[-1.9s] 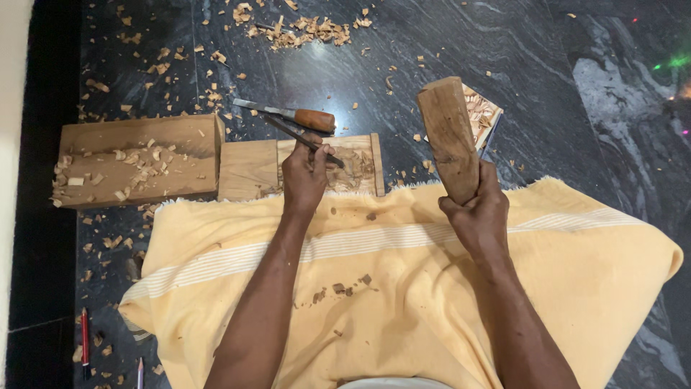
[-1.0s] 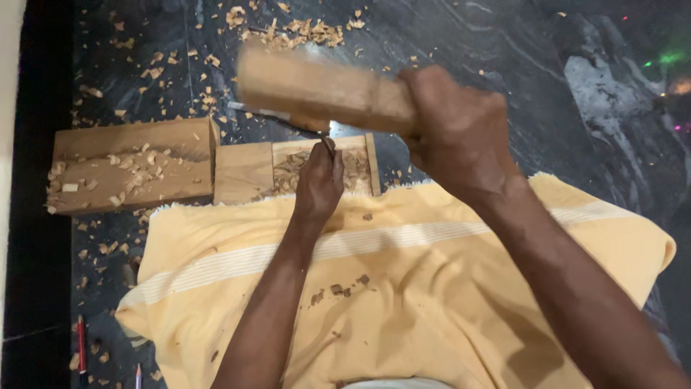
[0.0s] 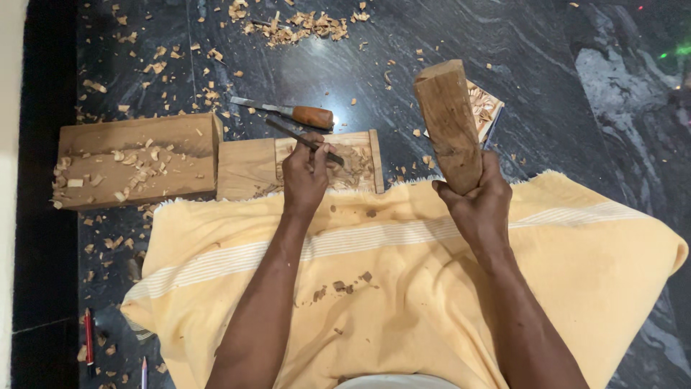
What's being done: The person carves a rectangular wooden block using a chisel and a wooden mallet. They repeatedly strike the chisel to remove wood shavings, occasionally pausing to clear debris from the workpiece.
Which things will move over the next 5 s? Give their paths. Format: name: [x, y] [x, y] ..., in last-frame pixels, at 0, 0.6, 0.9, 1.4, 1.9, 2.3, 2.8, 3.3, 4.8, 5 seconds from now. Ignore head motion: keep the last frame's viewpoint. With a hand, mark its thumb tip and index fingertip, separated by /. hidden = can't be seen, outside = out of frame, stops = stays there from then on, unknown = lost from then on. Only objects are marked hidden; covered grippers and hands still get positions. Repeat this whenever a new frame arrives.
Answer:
wooden mallet: [450, 126] [446, 114] [330, 123] [333, 153] [398, 134] [390, 138] [390, 133] [389, 132] [378, 124] [376, 120]
thin all-metal chisel: [304, 140] [317, 145] [299, 145] [264, 144] [222, 143] [36, 261] [143, 358] hidden [152, 136] [152, 136]
wooden-handled chisel: [290, 111] [290, 111] [290, 111] [290, 111] [290, 111] [290, 111] [290, 111] [290, 111] [269, 102] [266, 99]
left hand: [325, 145]/[326, 138] [332, 148]/[334, 145] [334, 153]/[335, 145] [332, 164]/[328, 152] [226, 130]/[225, 121] [64, 288]/[59, 286] [160, 370]/[146, 352] [81, 373]/[70, 362] [289, 94]/[289, 88] [281, 95]/[285, 93]
right hand: [436, 182]/[464, 161] [434, 170]/[466, 146] [391, 138]/[400, 110] [402, 139]/[394, 124] [387, 179]/[396, 168] [373, 175]/[383, 174] [381, 164]/[398, 173] [380, 164]/[396, 172] [367, 158]/[377, 154] [367, 156]/[377, 154]

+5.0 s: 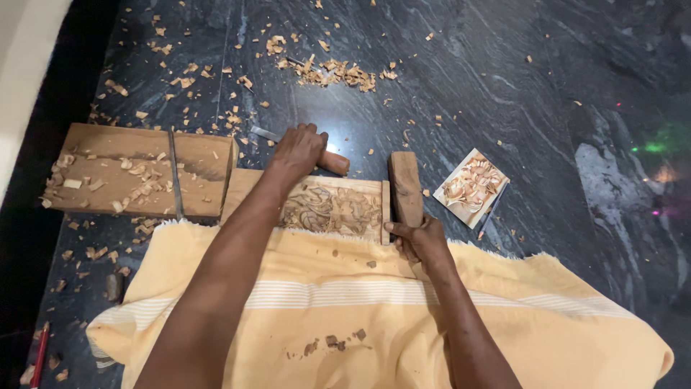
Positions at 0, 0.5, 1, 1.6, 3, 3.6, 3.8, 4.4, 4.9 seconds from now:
wooden mallet: [406, 192] [413, 185] [443, 193] [541, 187] [548, 198] [545, 191] [546, 190] [581, 208] [527, 204]
wooden-handled chisel: [306, 151] [339, 140] [384, 188] [450, 184] [425, 189] [428, 191] [428, 191] [430, 197] [424, 190]
left hand: [317, 144]/[321, 143] [356, 153]/[343, 126] [421, 192]/[407, 151] [480, 191]/[475, 151] [475, 197]/[459, 176] [478, 200]/[466, 176] [480, 198]/[466, 176] [472, 200]/[470, 192] [463, 196]/[463, 173]
right hand: [390, 225]/[399, 224] [387, 223]/[400, 215] [411, 214]/[414, 218] [504, 233]/[516, 221] [513, 224]/[522, 228] [509, 220]/[518, 224] [510, 219]/[518, 223] [528, 233]/[537, 235] [489, 240]/[516, 233]

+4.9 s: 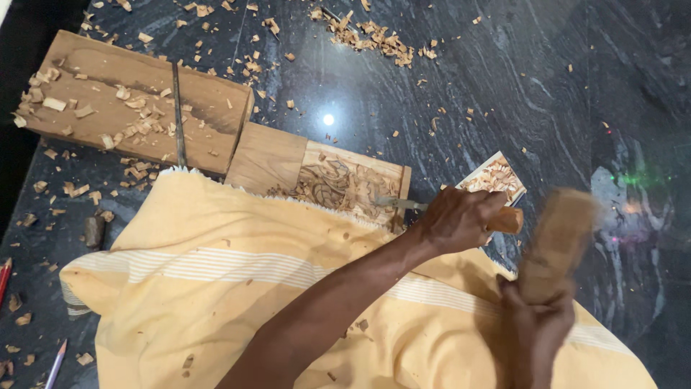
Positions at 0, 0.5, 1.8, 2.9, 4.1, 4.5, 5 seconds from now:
wooden mallet: [556, 249] [589, 256] [603, 257] [554, 225] [605, 243] [612, 247] [622, 268]
wooden-handled chisel: [456, 213] [459, 210] [458, 204] [460, 200] [471, 215] [457, 209] [457, 189]
left hand: [491, 227]/[501, 204] [490, 226]/[504, 202] [489, 207]/[494, 194] [492, 206]/[494, 190] [506, 234]/[510, 211] [499, 226]/[497, 202] [499, 198]/[496, 177]
right hand: [508, 276]/[537, 274] [511, 270]/[537, 272] [525, 269]/[554, 275] [510, 253]/[551, 252] [534, 258]/[572, 252] [541, 259]/[573, 260] [558, 256]/[601, 260]

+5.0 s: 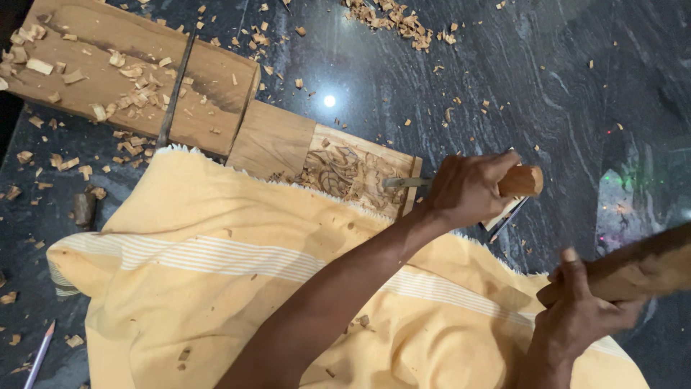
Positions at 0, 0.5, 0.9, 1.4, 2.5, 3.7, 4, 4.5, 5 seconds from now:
wooden mallet: [632, 270] [577, 220] [642, 212] [616, 192] [627, 234] [626, 217] [616, 216] [570, 203] [563, 209]
wooden-handled chisel: [472, 182] [468, 189] [469, 182] [454, 176] [477, 181] [474, 184] [472, 184] [470, 183] [465, 184]
left hand: [515, 194]/[514, 173] [503, 198]/[514, 175] [500, 188]/[511, 162] [488, 175]/[489, 158] [532, 196]/[517, 169] [517, 195]/[517, 172] [512, 192]/[515, 173] [509, 191]/[515, 170] [507, 192]/[506, 177]
right hand: [568, 255]/[610, 262] [525, 240]/[563, 230] [553, 235]/[563, 231] [589, 217]/[603, 199] [545, 247]/[581, 248] [535, 227]/[585, 221] [529, 231]/[569, 223] [518, 233]/[564, 222] [524, 233]/[568, 229]

